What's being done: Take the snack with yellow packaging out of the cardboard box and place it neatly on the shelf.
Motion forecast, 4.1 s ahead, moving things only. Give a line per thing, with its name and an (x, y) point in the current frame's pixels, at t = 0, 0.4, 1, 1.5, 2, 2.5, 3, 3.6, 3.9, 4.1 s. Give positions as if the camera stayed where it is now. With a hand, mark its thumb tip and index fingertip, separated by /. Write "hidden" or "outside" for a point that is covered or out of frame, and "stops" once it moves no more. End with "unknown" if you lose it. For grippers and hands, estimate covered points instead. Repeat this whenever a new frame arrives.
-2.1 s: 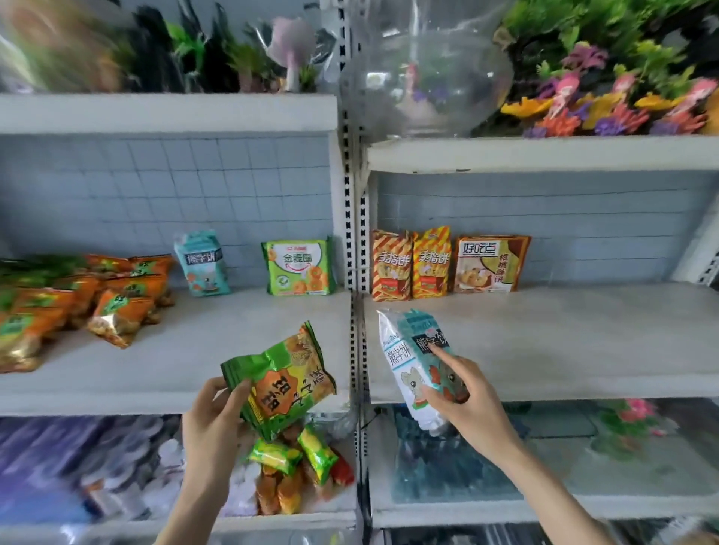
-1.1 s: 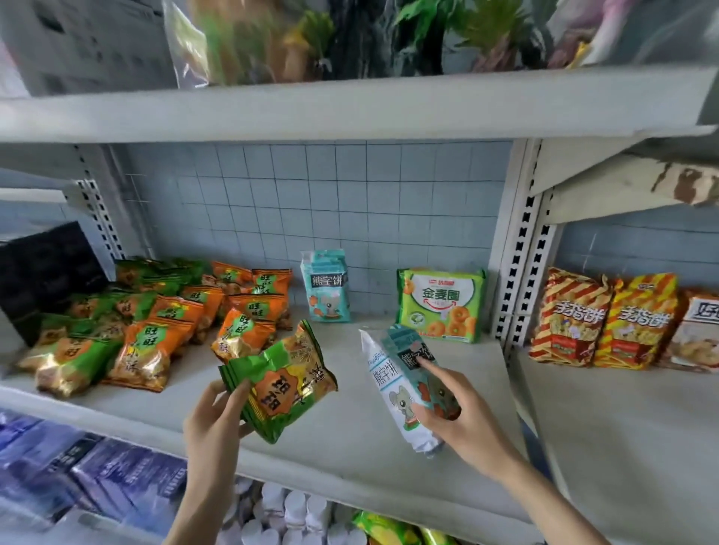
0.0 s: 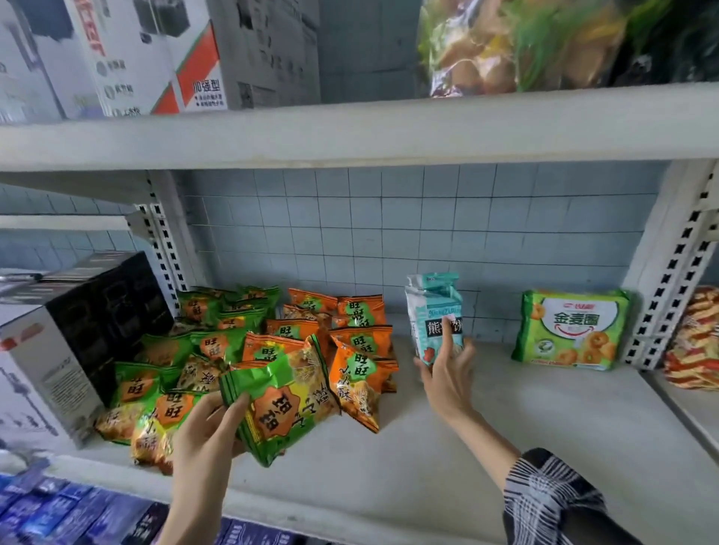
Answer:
green rice cracker bag: (282, 399) (305, 382) (308, 406) (325, 411) (260, 439) (242, 462) (257, 439) (202, 425) (208, 429) (200, 432)
green rice cracker bag: (164, 427) (164, 427) (164, 427) (164, 427) (164, 427) (164, 427) (194, 417) (170, 412) stops
left hand: (245, 396)/(246, 402) (271, 371)/(267, 387) (272, 386)/(269, 402) (286, 417)/(279, 408) (238, 400)/(240, 393) (221, 418)/(221, 410) (189, 426)/(182, 399) (149, 439)/(136, 385) (140, 442)/(133, 388) (137, 448)/(130, 387)
right hand: (415, 360)/(446, 320) (413, 359)/(444, 318) (310, 405)/(337, 357) (322, 421)/(372, 358) (235, 474)/(236, 403) (228, 501)/(222, 428) (249, 470)/(248, 408) (182, 454)/(195, 396) (179, 455)/(210, 399) (173, 458)/(197, 402)

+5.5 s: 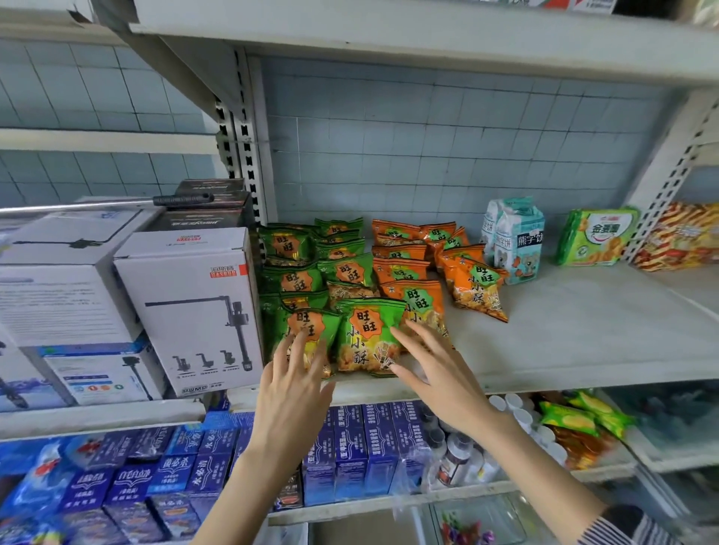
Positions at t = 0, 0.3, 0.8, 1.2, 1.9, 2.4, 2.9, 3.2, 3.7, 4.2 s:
left hand: (333, 378)/(320, 331) (351, 360)/(332, 323) (486, 370)/(450, 320) (602, 379)/(561, 329) outside/(694, 310) outside outside outside outside outside
right hand: (392, 363)/(390, 321) (452, 362)/(453, 321) (634, 387)/(632, 336) outside outside outside outside outside outside outside

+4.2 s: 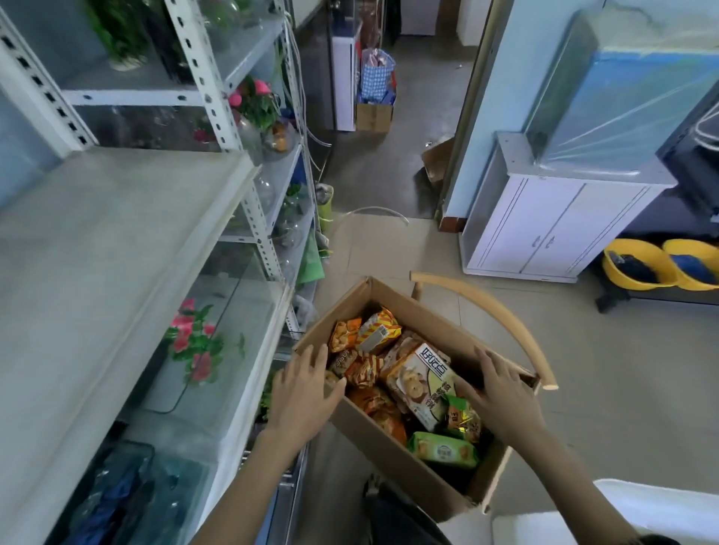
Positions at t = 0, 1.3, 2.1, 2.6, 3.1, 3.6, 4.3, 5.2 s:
red-striped finger biscuit bag: (358, 367) (365, 371) (383, 342) (371, 344) (361, 341) (346, 333) (340, 329) (316, 308)
yellow-striped finger biscuit bag: (379, 330) (379, 330) (379, 330) (379, 330) (372, 329) (383, 340) (372, 341) (358, 341)
left hand: (344, 372)/(322, 337) (351, 379)/(374, 348) (383, 361)/(380, 319) (368, 361)/(366, 325) (359, 358)/(350, 322) (351, 351)/(330, 321) (348, 347)/(322, 318) (333, 316)/(297, 299)
right hand: (454, 373)/(476, 343) (409, 376)/(426, 356) (376, 337)/(388, 318) (377, 333)/(382, 323) (377, 327)/(370, 312) (394, 346)/(369, 319) (375, 353)/(358, 332) (377, 346)/(360, 316)

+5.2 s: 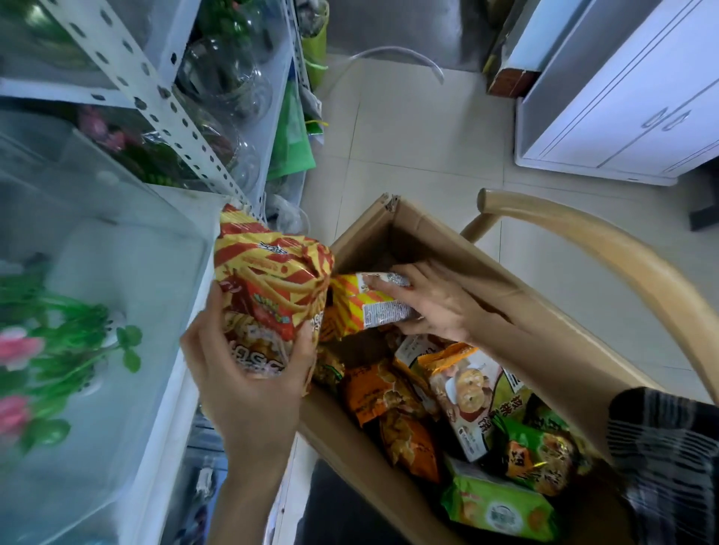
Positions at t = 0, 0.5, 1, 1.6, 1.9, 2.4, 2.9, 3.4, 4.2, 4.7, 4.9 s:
red-striped finger biscuit bag: (270, 299) (172, 415) hidden hidden hidden hidden hidden hidden hidden hidden hidden
yellow-striped finger biscuit bag: (365, 302) (434, 363) hidden hidden hidden hidden hidden hidden hidden hidden hidden
left hand: (309, 328)/(218, 279) (241, 443)/(73, 405) unknown
right hand: (399, 325)/(371, 274) (438, 386)/(470, 305) unknown

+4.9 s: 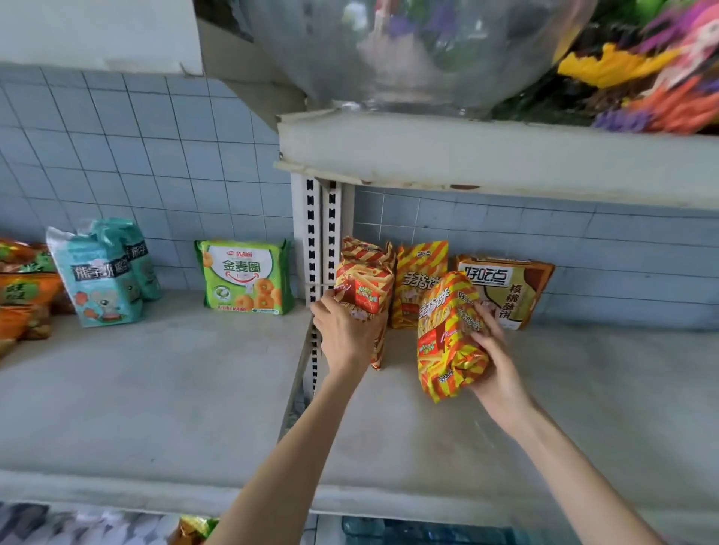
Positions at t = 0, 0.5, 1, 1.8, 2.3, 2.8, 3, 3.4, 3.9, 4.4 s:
red-striped finger biscuit bag: (364, 294) (367, 302) (365, 304) (361, 306) (357, 316) (357, 316) (363, 305) (367, 308) (359, 307) (362, 315)
yellow-striped finger biscuit bag: (452, 336) (458, 339) (453, 338) (440, 340) (447, 341) (445, 349) (452, 340) (428, 314) (430, 313) (432, 308)
left hand: (385, 312)/(335, 296) (391, 359)/(333, 302) (369, 345)/(337, 292) (406, 342)/(385, 295) (443, 337)/(412, 293) (439, 345)/(429, 298) (371, 339)/(355, 302) (364, 354)/(336, 298) (330, 345)/(338, 292) (329, 337)/(340, 294)
right hand: (470, 331)/(472, 301) (478, 332)/(480, 305) (473, 331)/(473, 305) (465, 334)/(460, 307) (473, 337)/(462, 307) (448, 347)/(467, 310) (457, 339)/(474, 301) (430, 315)/(449, 285) (429, 296)/(448, 259) (379, 348)/(378, 292)

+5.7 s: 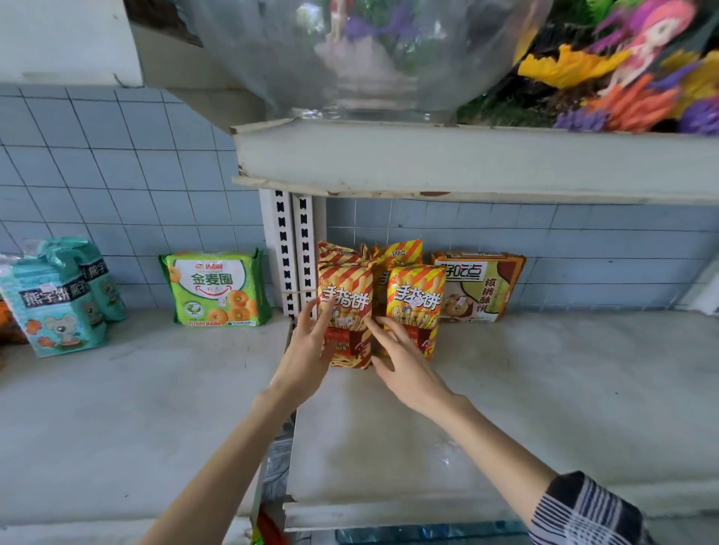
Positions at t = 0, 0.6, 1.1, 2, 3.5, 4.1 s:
left hand: (332, 341)/(333, 293) (304, 372)/(288, 325) (388, 431)/(368, 370) outside outside outside
right hand: (371, 354)/(365, 310) (465, 397)/(487, 353) (665, 529)/(692, 468) outside outside outside

